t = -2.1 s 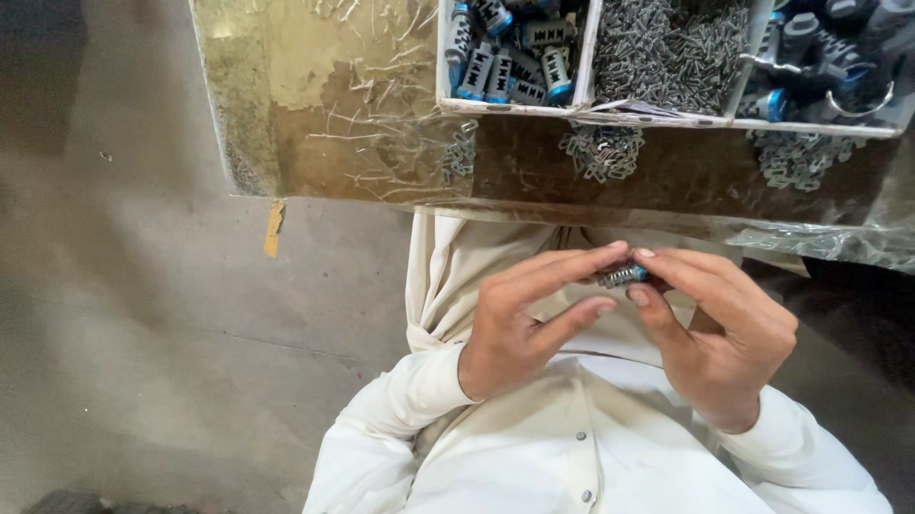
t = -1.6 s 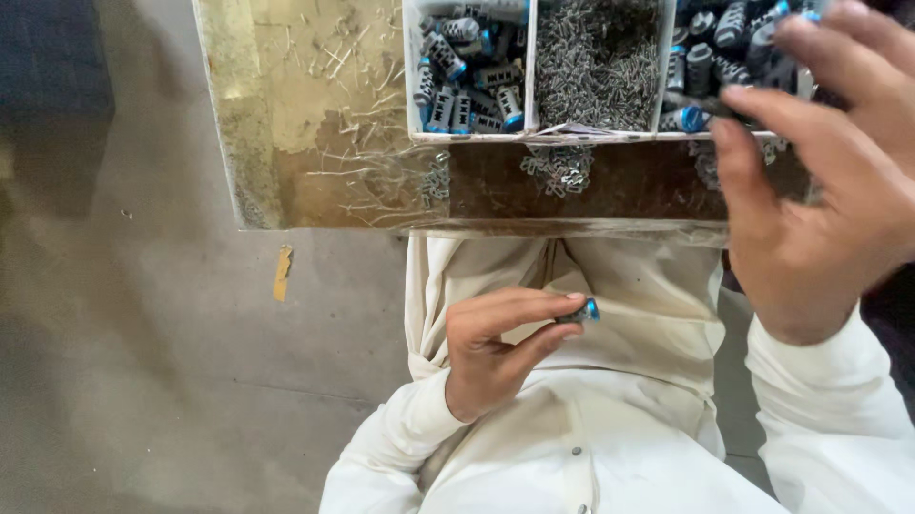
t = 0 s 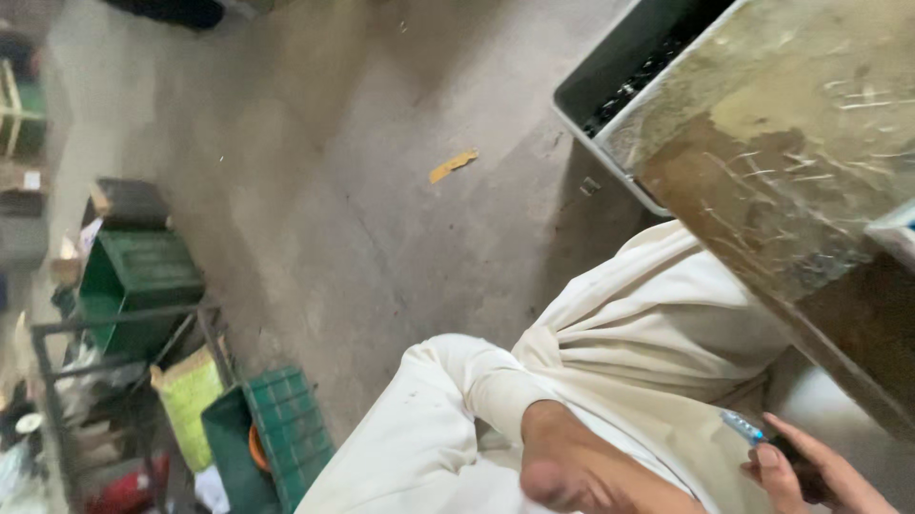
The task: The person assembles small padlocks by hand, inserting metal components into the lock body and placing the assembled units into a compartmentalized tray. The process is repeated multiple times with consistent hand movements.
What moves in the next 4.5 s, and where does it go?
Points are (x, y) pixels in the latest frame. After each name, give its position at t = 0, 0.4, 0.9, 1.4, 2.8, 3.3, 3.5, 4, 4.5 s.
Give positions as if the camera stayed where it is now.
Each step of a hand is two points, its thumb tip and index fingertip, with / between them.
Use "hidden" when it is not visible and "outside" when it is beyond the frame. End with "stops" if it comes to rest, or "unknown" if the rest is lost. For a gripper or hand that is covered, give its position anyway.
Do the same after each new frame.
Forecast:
grey lock cylinder with blue cap: (741, 425) (722, 414) (711, 454) hidden hidden hidden hidden hidden hidden
black-headed keys on a ring: (793, 464) (772, 443) (756, 490) hidden hidden hidden hidden hidden hidden
right hand: (766, 449)/(775, 423) (750, 440)/(761, 412) (738, 474)/(748, 450) outside outside outside outside outside outside

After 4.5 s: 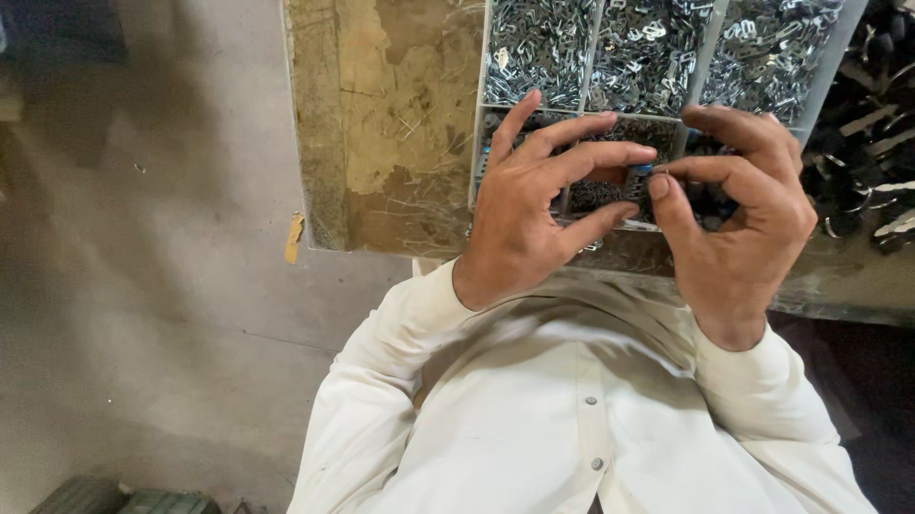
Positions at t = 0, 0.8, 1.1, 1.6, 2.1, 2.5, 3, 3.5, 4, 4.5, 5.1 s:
right hand: (656, 182)/(666, 166) (649, 198)/(658, 175) (636, 200)/(652, 176) (650, 183)/(665, 162) (645, 193)/(660, 177) (654, 183)/(665, 174) (643, 186)/(666, 172) (644, 183)/(666, 167) (648, 187)/(669, 182) (644, 189)/(667, 185) (659, 186)/(660, 175)

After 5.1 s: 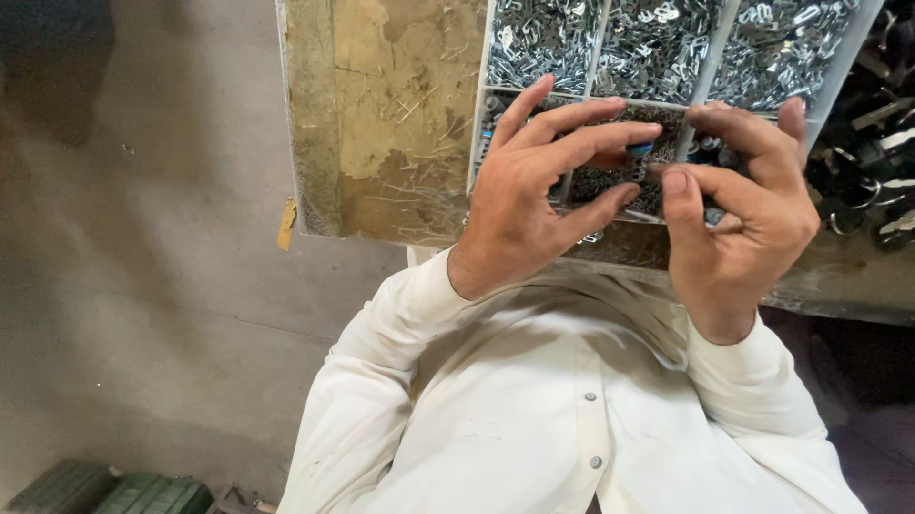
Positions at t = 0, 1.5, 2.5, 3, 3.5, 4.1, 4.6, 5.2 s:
grey lock cylinder with blue cap: (638, 161) (622, 163) (615, 378) (595, 365) (603, 352) (597, 343) (598, 333) (558, 307)
black-headed keys on a ring: hidden hidden hidden hidden outside (746, 236) (722, 217) (721, 238)
left hand: (630, 191)/(650, 124) (612, 195)/(636, 129) (603, 403)/(627, 356) (588, 391)/(605, 340) (594, 378)/(613, 328) (592, 371)/(606, 319) (592, 361)/(604, 308) (555, 333)/(559, 281)
right hand: (666, 168)/(666, 157) (627, 178)/(646, 160) (840, 189)/(895, 163) (839, 186)/(869, 169) (870, 223)/(907, 202) (741, 224)/(754, 208) (716, 223)/(730, 205) (603, 288)/(605, 266)

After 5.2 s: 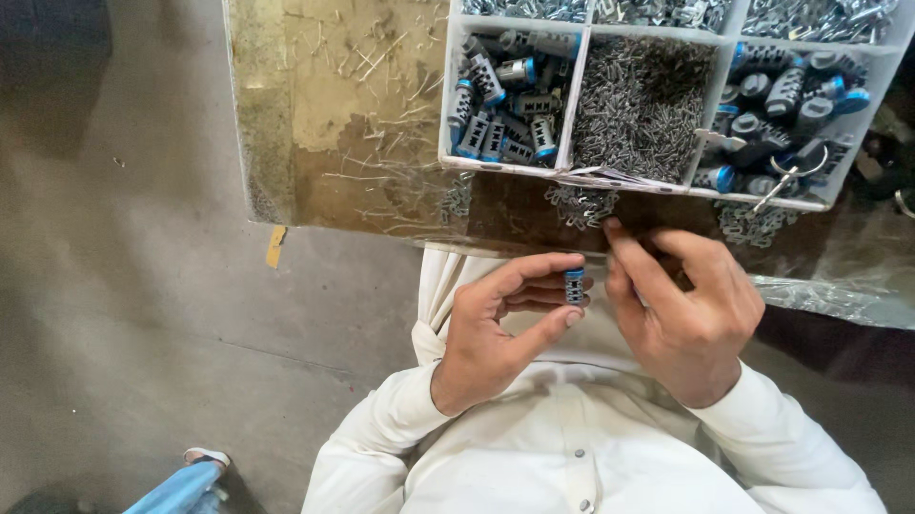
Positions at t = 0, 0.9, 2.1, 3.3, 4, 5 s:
grey lock cylinder with blue cap: (573, 287) (611, 297) (479, 271) (591, 294) (578, 287) (598, 298)
left hand: (571, 317)/(572, 259) (606, 325)/(611, 264) (491, 297)/(475, 246) (588, 326)/(590, 263) (577, 322)/(576, 261) (592, 327)/(598, 265)
right hand: (623, 264)/(623, 237) (638, 299)/(655, 283) (519, 254)/(497, 217) (644, 281)/(641, 259) (636, 271)/(633, 245) (615, 301)/(630, 290)

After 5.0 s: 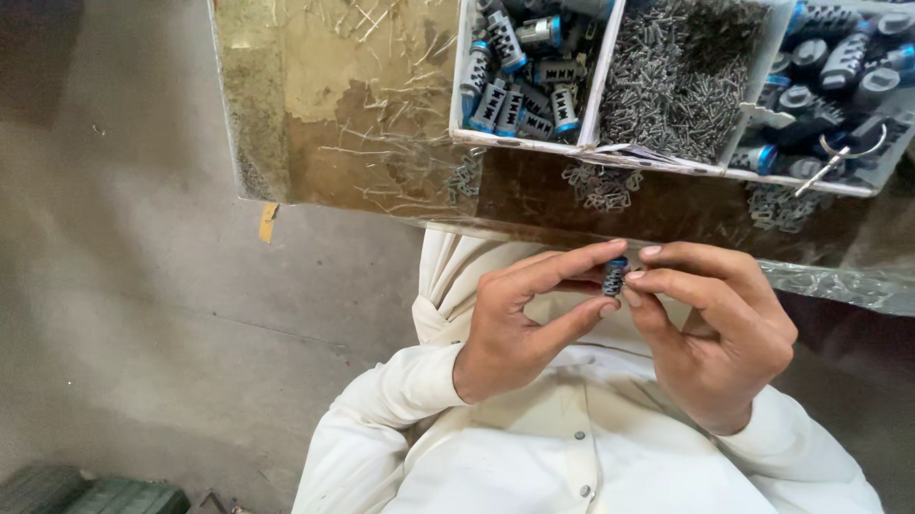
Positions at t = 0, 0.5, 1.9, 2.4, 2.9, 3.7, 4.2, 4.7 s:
grey lock cylinder with blue cap: (613, 277) (546, 259) (580, 267) (607, 279) (614, 278) (621, 277) (625, 282) (484, 246)
left hand: (605, 308)/(615, 242) (549, 292)/(541, 227) (580, 302)/(578, 234) (600, 311)/(607, 243) (609, 314)/(613, 248) (616, 312)/(624, 247) (616, 316)/(632, 252) (497, 275)/(480, 219)
right hand: (631, 281)/(648, 270) (587, 271)/(570, 240) (615, 282)/(628, 269) (651, 290)/(653, 270) (720, 256)/(727, 234) (701, 262)/(719, 249) (636, 298)/(650, 283) (534, 259)/(502, 221)

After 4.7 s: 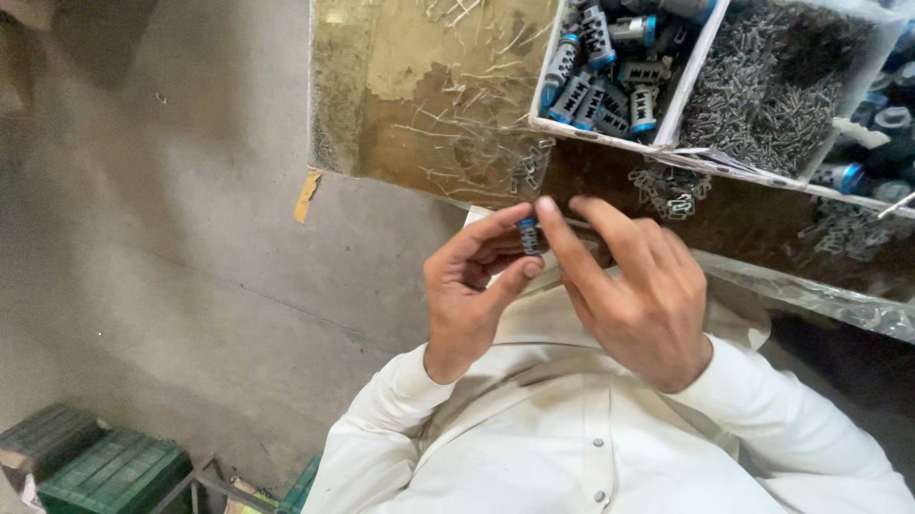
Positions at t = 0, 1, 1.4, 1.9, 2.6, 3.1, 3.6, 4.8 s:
grey lock cylinder with blue cap: (529, 236) (631, 271) (635, 272) (665, 288) (643, 298) (656, 300) (631, 304) hidden
black-headed keys on a ring: (889, 154) (889, 154) (889, 154) (889, 154) (766, 304) (720, 302) (689, 304) hidden
left hand: (540, 265)/(528, 209) (627, 307)/(630, 241) (628, 307)/(633, 239) (640, 314)/(656, 267) (631, 317)/(640, 285) (640, 325)/(650, 281) (599, 269)/(514, 148) (618, 283)/(615, 223)
right hand: (580, 252)/(557, 209) (654, 274)/(671, 258) (653, 290)/(666, 274) (672, 289)/(692, 258) (780, 295)/(771, 274) (689, 299)/(693, 266) (665, 301)/(668, 269) (666, 58)/(667, 21)

